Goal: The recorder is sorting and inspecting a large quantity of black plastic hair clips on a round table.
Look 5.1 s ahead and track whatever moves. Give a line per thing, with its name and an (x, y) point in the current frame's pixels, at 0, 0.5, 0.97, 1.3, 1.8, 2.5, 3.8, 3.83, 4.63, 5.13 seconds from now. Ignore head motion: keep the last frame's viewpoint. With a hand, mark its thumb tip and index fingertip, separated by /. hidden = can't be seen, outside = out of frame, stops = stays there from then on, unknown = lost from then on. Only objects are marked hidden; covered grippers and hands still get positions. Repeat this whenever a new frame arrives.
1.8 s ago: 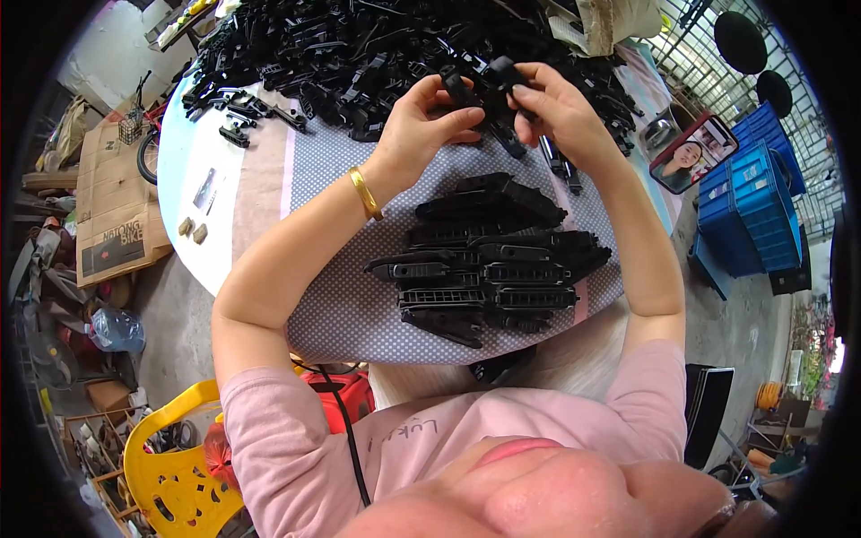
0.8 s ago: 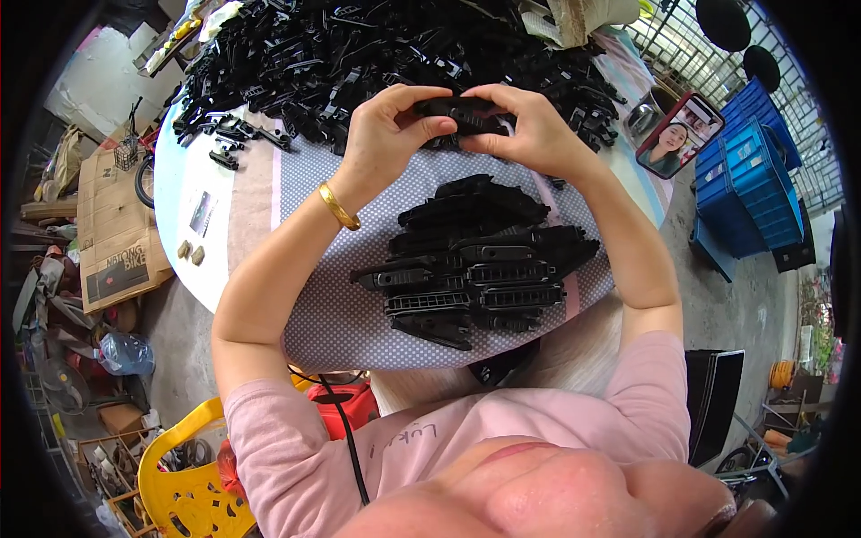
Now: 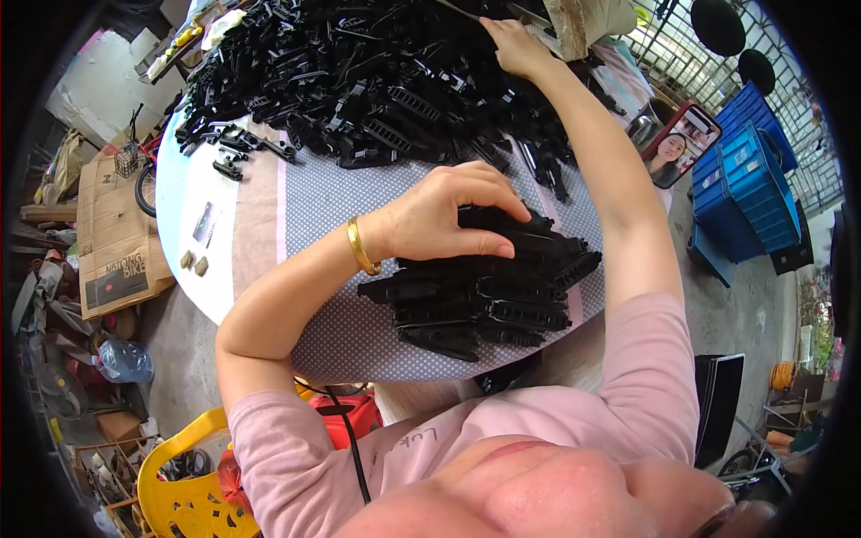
black plastic hair clip: hidden hidden (476, 134) (511, 110) (501, 113) (467, 135) (508, 225) (506, 227) (502, 238) (502, 238)
black plastic hair clip: hidden hidden hidden hidden hidden hidden hidden hidden (565, 145) (509, 121)
left hand: (505, 252)/(519, 218) (485, 169)/(494, 167) (455, 157)/(458, 146) (465, 151)/(460, 127) (447, 131)/(463, 125) (461, 160)/(455, 123) (493, 238)/(533, 202) (492, 245)/(533, 210) (481, 159)/(507, 175) (476, 161)/(475, 124)
right hand: (491, 38)/(482, 19) (517, 46)/(513, 40) (479, 149)/(483, 127) (498, 122)/(508, 107) (500, 115)/(494, 90) (479, 150)/(485, 103) (506, 46)/(492, 32) (504, 47)/(487, 34) (553, 156)/(566, 143) (503, 139)/(508, 121)

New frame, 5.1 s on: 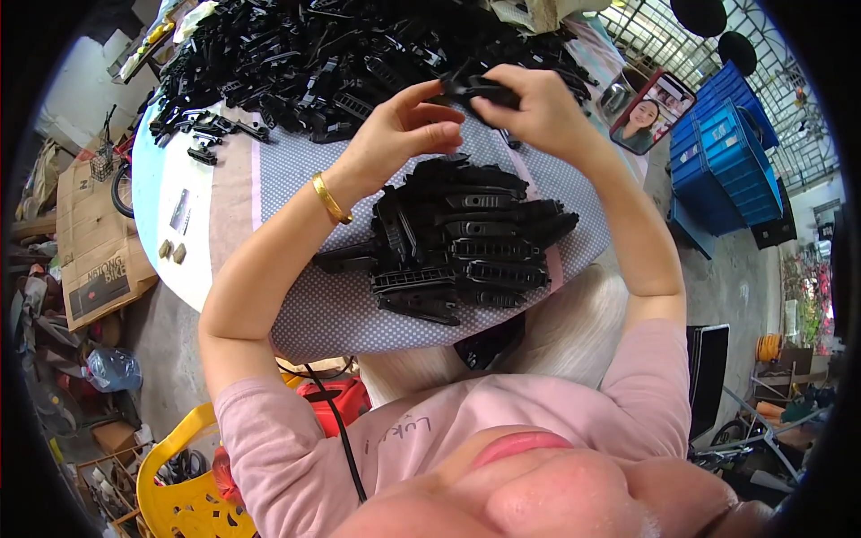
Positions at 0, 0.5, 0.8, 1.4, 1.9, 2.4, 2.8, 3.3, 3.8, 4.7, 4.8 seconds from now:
black plastic hair clip: (484, 91) (444, 83) (432, 98) (449, 103) (444, 103) (480, 204) (492, 204) (497, 220) stops
black plastic hair clip: hidden hidden hidden hidden hidden hidden hidden (511, 119) (427, 82) (439, 106) (438, 109)
left hand: (452, 126)/(450, 93) (415, 99)/(417, 78) (426, 116)/(425, 84) (440, 116)/(442, 74) (434, 122)/(437, 92) (480, 227)/(502, 193) (488, 220)/(497, 187) (434, 104)/(446, 104) (420, 103)/(427, 85) (428, 127)/(425, 95) (428, 129)/(426, 93)
right hand: (477, 105)/(483, 89) (448, 91)/(443, 64) (442, 109)/(434, 88) (458, 123)/(451, 69) (460, 120)/(458, 84) (479, 11)/outside (474, 14)/outside (499, 129)/(524, 120) (429, 92)/(424, 79) (446, 122)/(435, 77) (447, 123)/(436, 75)

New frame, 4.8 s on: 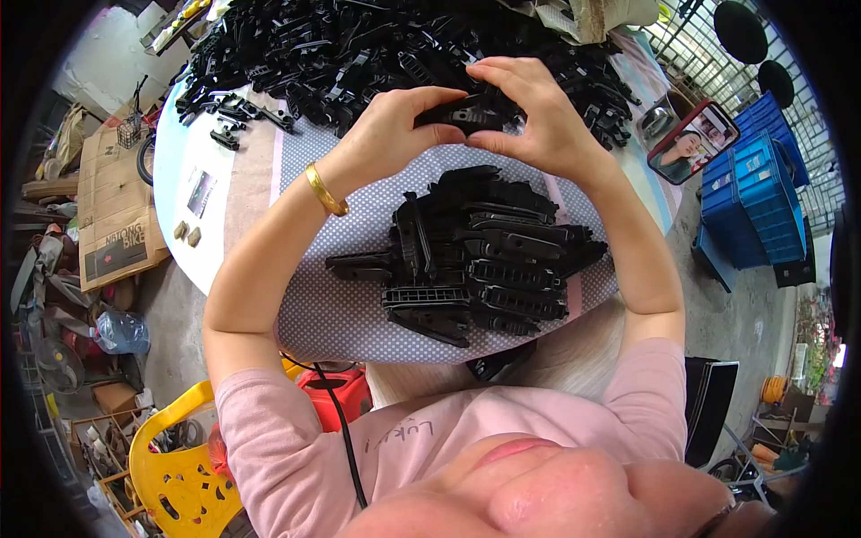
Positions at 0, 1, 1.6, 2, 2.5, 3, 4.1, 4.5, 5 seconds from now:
black plastic hair clip: (468, 116) (512, 187) (502, 206) (507, 199) stops
black plastic hair clip: hidden hidden hidden (578, 94) (544, 68) (495, 73) (474, 100) (474, 103) (486, 152)
left hand: (456, 137)/(457, 98) (493, 202)/(525, 164) (516, 236)/(539, 182) (510, 198)/(528, 168) (480, 144)/(472, 87) (444, 103)/(446, 83) (454, 115)/(458, 81) (450, 119)/(454, 89) (473, 148)/(477, 136)
right hand: (476, 133)/(468, 80) (517, 31)/(516, 24) (532, 14)/(530, 7) (560, 101)/(560, 79) (507, 77)/(515, 65) (480, 93)/(487, 55) (476, 133)/(478, 84) (483, 121)/(485, 94) (502, 93)/(497, 85)

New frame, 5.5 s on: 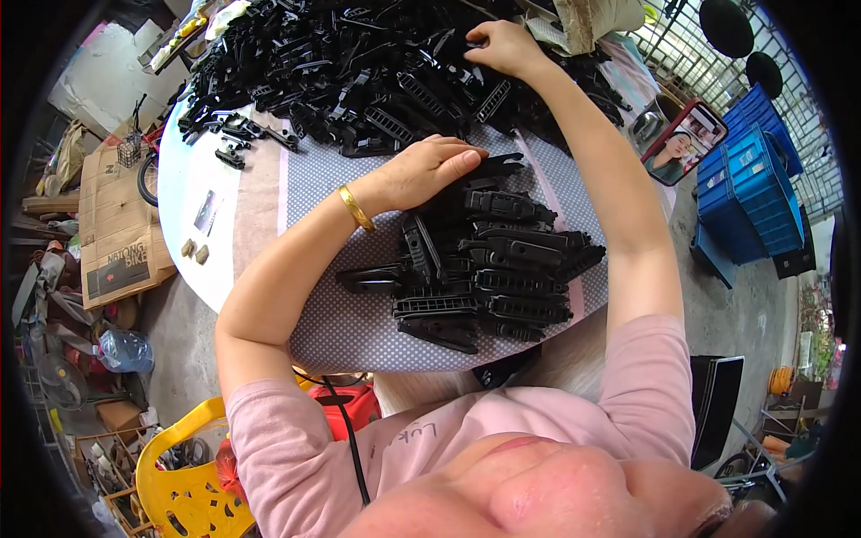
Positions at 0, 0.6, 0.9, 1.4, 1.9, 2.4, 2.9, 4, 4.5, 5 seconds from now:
black plastic hair clip: (492, 100) (492, 100) (487, 103) (461, 116) (445, 115) (441, 103) (453, 93) (474, 117) (475, 117) hidden
left hand: (475, 156)/(479, 155) (470, 153)/(483, 160) (467, 153)/(480, 156) (427, 100)/(462, 112) (438, 123)/(449, 107) (428, 100)/(436, 93) (448, 118)/(440, 89) (459, 131)/(460, 97) (462, 136)/(461, 104) (415, 256)/(405, 185)
right hand: (459, 57)/(467, 37) (557, 51)/(533, 50) (499, 108)/(490, 88) (480, 123)/(479, 110) (500, 63)/(493, 83) (468, 87)/(458, 79) (486, 92)/(471, 77) (476, 146)/(470, 93) (473, 146)/(473, 131) (516, 224)/(474, 173)

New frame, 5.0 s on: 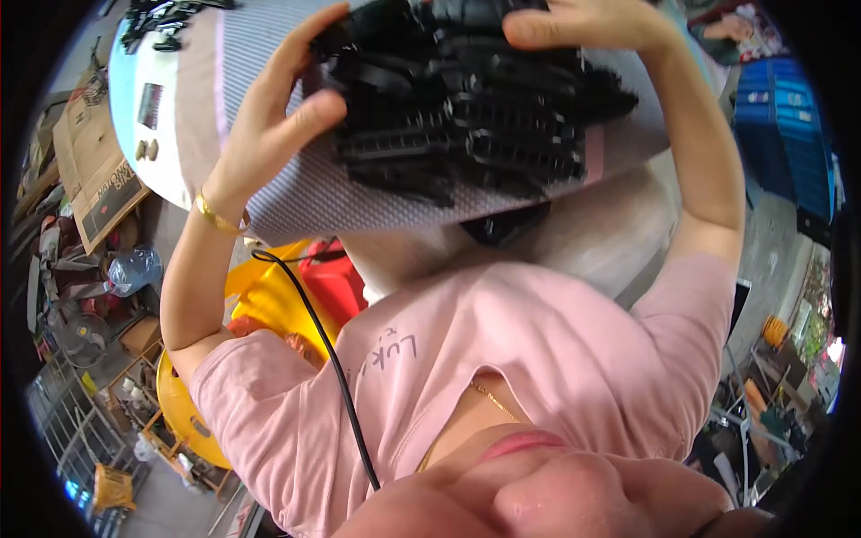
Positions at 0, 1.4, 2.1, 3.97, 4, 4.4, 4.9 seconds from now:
left hand: (344, 94)/(341, 15) (547, 295)/(573, 279) (547, 261)/(556, 243) unknown
right hand: (495, 44)/outside (620, 252)/(605, 193) outside unknown

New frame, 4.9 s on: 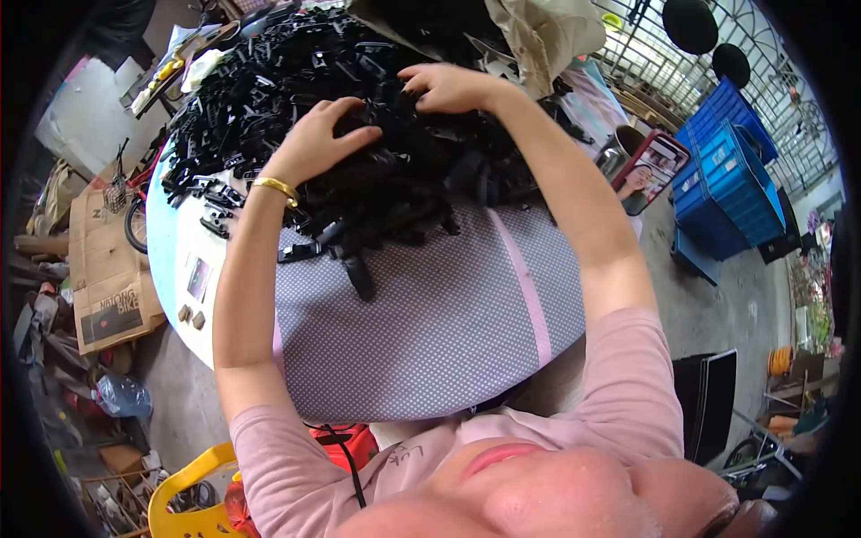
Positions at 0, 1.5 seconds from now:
left hand: (373, 130)/(358, 100) (421, 177)/(418, 141)
right hand: (417, 100)/(402, 89) (434, 98)/(434, 83)

